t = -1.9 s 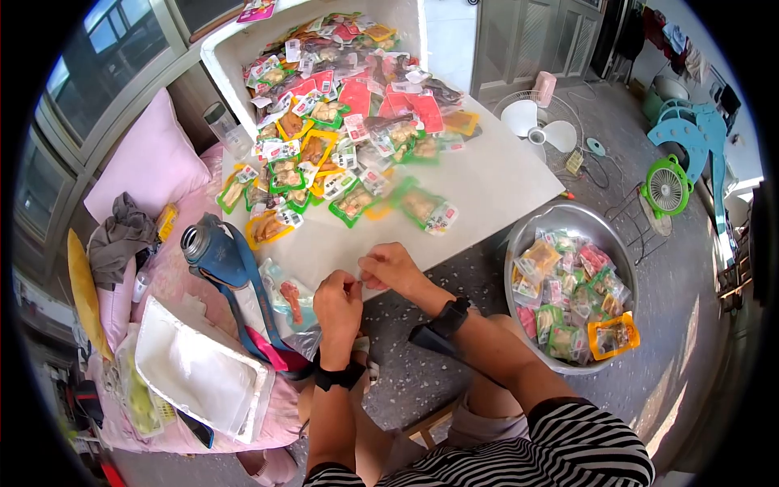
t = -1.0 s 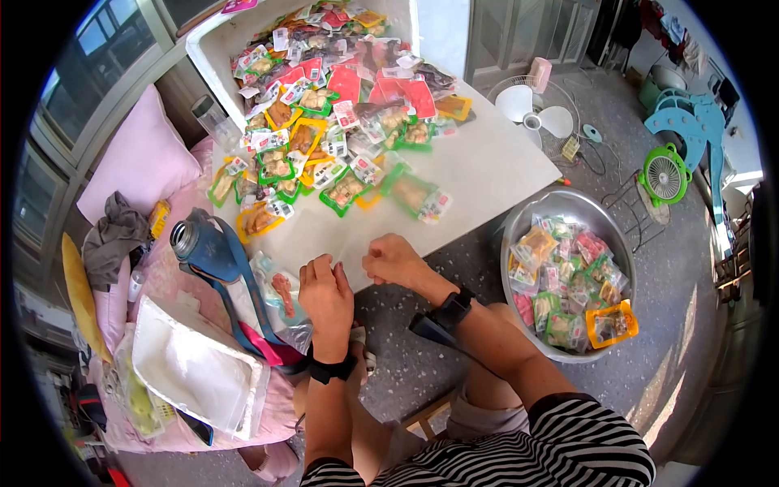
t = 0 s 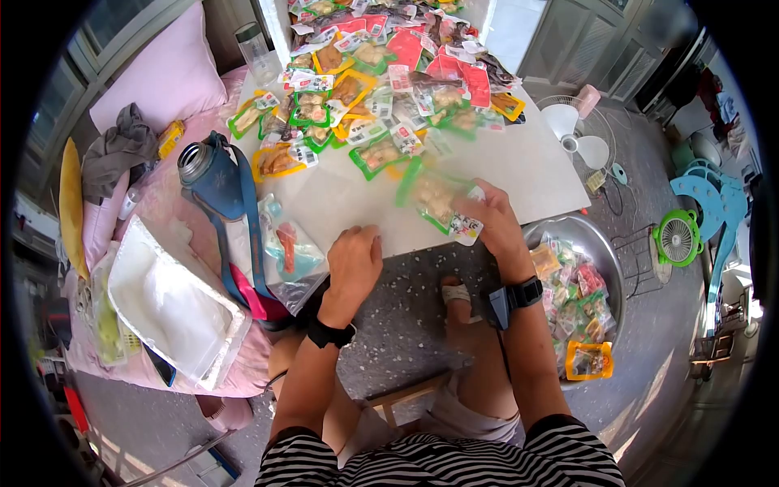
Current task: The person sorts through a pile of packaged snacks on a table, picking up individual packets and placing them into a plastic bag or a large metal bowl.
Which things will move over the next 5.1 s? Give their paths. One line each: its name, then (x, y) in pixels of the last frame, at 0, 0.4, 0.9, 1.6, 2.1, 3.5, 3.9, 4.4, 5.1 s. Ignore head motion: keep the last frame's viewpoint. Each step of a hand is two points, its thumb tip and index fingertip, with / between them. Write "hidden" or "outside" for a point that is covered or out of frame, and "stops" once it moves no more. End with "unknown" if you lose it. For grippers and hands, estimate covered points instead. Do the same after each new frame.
clear plastic bag: (351, 214) (352, 211) (364, 216) (345, 215) (349, 201) (346, 195) (346, 196) (337, 195) (329, 194)
green snack packet: (439, 201) (413, 240) (382, 228) (340, 216) (342, 194) (341, 186) (341, 188) (331, 190) (318, 180)
green snack packet: (382, 152) (382, 152) (382, 152) (382, 152) (382, 152) (428, 176) (423, 172) (452, 213) (345, 213)
left hand: (375, 241)/(373, 236) (364, 232)/(367, 222) (386, 249)/(389, 236) (359, 231)/(364, 213) (365, 238)/(369, 217) (361, 244)/(361, 227) (363, 252)/(357, 236) (359, 237)/(353, 241) (349, 234)/(347, 217)
right hand: (455, 202)/(451, 193) (425, 237)/(417, 225) (406, 232)/(397, 221) (395, 229)/(394, 217) (373, 239)/(358, 231) (467, 190)/(477, 193) (433, 178)/(461, 161) (477, 203)/(471, 211) (365, 224)/(355, 228)

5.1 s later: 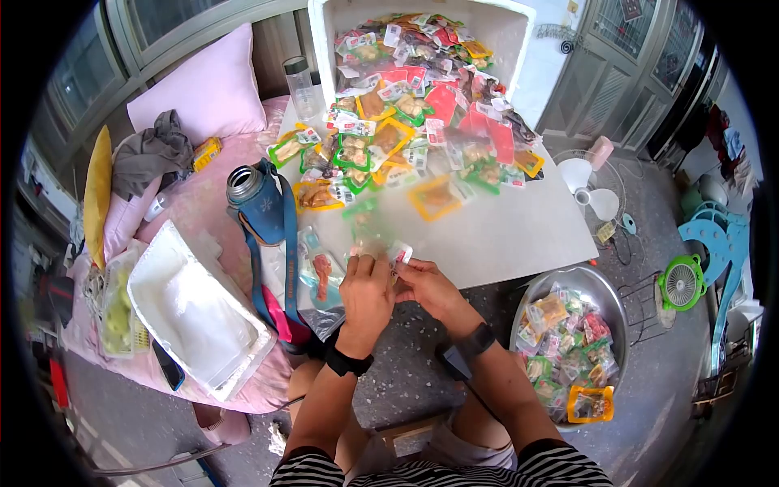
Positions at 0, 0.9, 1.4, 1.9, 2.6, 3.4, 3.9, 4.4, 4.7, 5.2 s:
clear plastic bag: (371, 234) (364, 241) (378, 239) (370, 243) (368, 241) (361, 242) (362, 250) (364, 247) (359, 247) (372, 249)
green snack packet: (380, 252) (352, 248) (356, 244) (350, 245) (353, 246) (337, 249) (340, 254) (343, 253) (339, 256) (354, 257)
green snack packet: (489, 174) (489, 174) (489, 174) (487, 223) (449, 266) (412, 256) (371, 254) (371, 255) (364, 252) (375, 250)
left hand: (386, 271)/(386, 256) (378, 289)/(377, 279) (384, 276)/(385, 274) (382, 278)/(383, 277) (388, 278)/(386, 275) (385, 274)/(383, 267) (397, 283)/(394, 278) (394, 284)/(397, 271) (387, 283)/(391, 269) (402, 294)/(405, 268)
right hand: (399, 264)/(389, 267) (425, 258)/(417, 265) (489, 203)/(493, 192) (471, 261)/(480, 256) (459, 257)/(467, 247) (431, 270)/(420, 265) (397, 273)/(390, 269) (394, 264)/(387, 261) (393, 270)/(384, 270) (425, 247)/(423, 251)

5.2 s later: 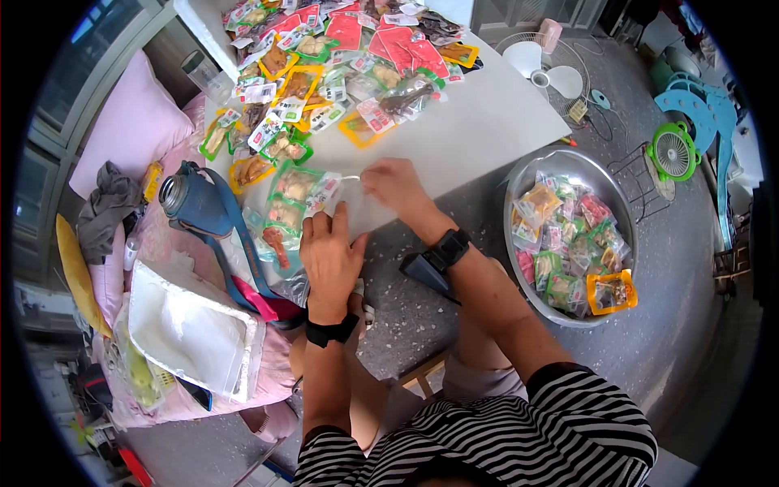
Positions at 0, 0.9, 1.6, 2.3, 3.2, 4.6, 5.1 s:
clear plastic bag: (307, 200) (357, 194) (578, 245) hidden hidden hidden hidden
clear plastic bag: hidden hidden hidden hidden (313, 243) (363, 175) (353, 180)
left hand: (354, 233)/(344, 205) (378, 228)/(378, 216) (378, 230)/(373, 210) (284, 232)/(278, 235) (210, 312)/(201, 315) (358, 233)/(361, 224) (355, 205)/(350, 203)
right hand: (364, 176)/(364, 180) (377, 187)/(376, 202) (576, 262)/(578, 264) (399, 164)/(371, 161) (351, 209)/(349, 212) (400, 153)/(395, 154) (359, 213)/(361, 216)

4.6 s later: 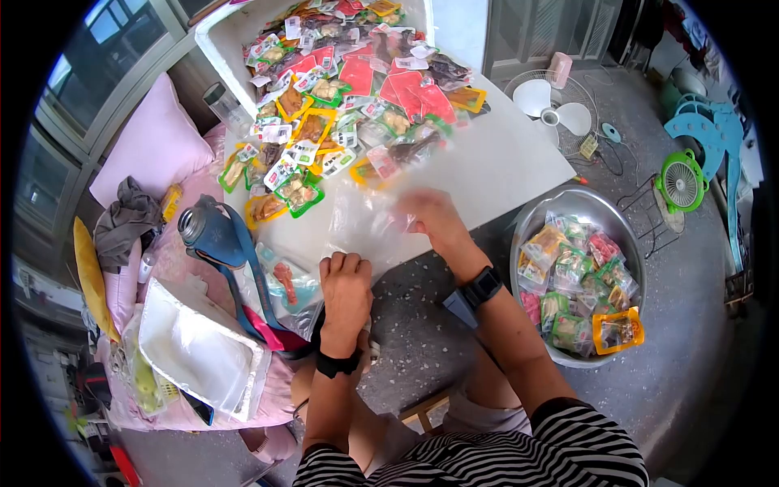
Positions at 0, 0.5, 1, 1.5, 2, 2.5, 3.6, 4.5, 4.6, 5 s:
clear plastic bag: (368, 224) (359, 227) (347, 238) (335, 239) (324, 235) (322, 236) (324, 243) (325, 246) (330, 244) (319, 250)
duck leg packet with red and white label: (404, 152) (404, 152) (404, 152) (404, 152) (408, 145) (417, 179) (397, 224) (397, 239) (381, 242) (336, 246)
left hand: (361, 277)/(364, 269) (359, 251)/(356, 249) (356, 259)/(355, 261) (330, 247)/(330, 260) (356, 266)/(348, 260) (345, 262)/(339, 261) (360, 270)/(348, 266) (355, 270)/(356, 249) (359, 270)/(358, 246) (349, 267)/(347, 248)
right hand: (402, 204)/(397, 204) (363, 259)/(366, 261) (368, 241)/(373, 247) (368, 243)/(371, 253) (376, 193)/(385, 165) (424, 210)/(432, 202) (417, 230)/(426, 207) (418, 226)/(421, 225) (402, 231)/(404, 230) (369, 261)/(370, 252)

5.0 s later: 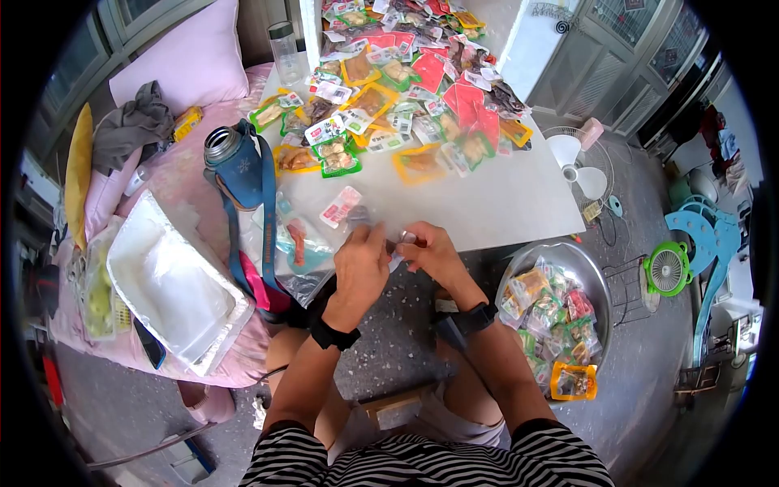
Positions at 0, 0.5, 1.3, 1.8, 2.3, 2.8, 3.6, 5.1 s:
clear plastic bag: (354, 218) (342, 208) (334, 209) (340, 208) (338, 207) (338, 217) (335, 216) (318, 220)
duck leg packet with red and white label: (362, 220) (336, 201) (330, 204) (334, 200) (330, 199) (330, 213) (324, 211) (310, 213)
duck leg packet with red and white label: hidden hidden (502, 95) (502, 95) (516, 111) (494, 201) (515, 191) (321, 215)
duck leg packet with red and white label: hidden hidden hidden hidden (510, 117) (480, 214) stops
left hand: (379, 244)/(384, 226) (370, 244)/(372, 224) (372, 240)/(373, 228) (372, 244)/(372, 231) (377, 240)/(377, 232) (376, 247)/(375, 243) (369, 242)/(366, 243) (363, 251)/(362, 244)
right hand: (397, 245)/(398, 237) (388, 240)/(387, 226) (500, 164)/(495, 167) (518, 100)/(522, 108) (525, 124)/(528, 130) (504, 232)/(508, 241) (545, 216)/(528, 216) (369, 237)/(363, 241)

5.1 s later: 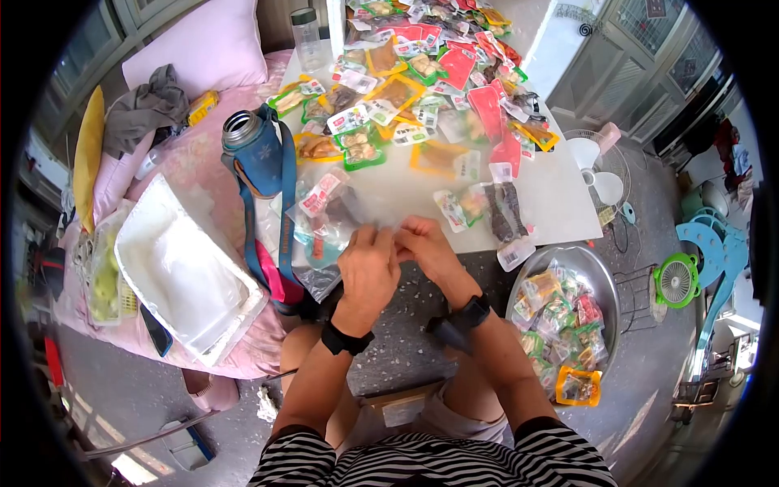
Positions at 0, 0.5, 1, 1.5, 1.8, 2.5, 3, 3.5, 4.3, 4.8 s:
clear plastic bag: (341, 212) (345, 208) (382, 197) (389, 198) (380, 188) (380, 188) (377, 198) (377, 199) (371, 204) (370, 202)
duck leg packet with red and white label: (332, 205) (331, 203) (366, 188) (372, 187) (362, 181) (362, 181) (367, 190) (365, 191) (358, 200) (352, 194)
duck leg packet with red and white label: (344, 207) (349, 201) (386, 189) (391, 188) (382, 178) (382, 178) (381, 187) (380, 189) (371, 196) (367, 192)
duck leg packet with red and white label: (504, 217) (504, 217) (508, 220) (530, 201) (476, 231) (405, 235) (467, 251) (442, 250) (375, 207) (371, 198)
left hand: (388, 246)/(387, 239) (374, 238)/(378, 227) (397, 230)/(404, 220) (402, 240)/(403, 226) (411, 235)/(398, 209) (409, 237)/(408, 221) (404, 247)/(400, 235) (396, 254)/(397, 248) (399, 252)/(399, 248) (386, 252)/(387, 249)
right hand: (393, 232)/(386, 235) (393, 234)/(399, 239) (513, 258)/(531, 222) (552, 222)/(543, 220) (518, 234)/(507, 237) (450, 277)/(440, 261) (504, 273)/(504, 267) (477, 266)/(476, 263) (402, 239)/(400, 241) (434, 232)/(443, 230)

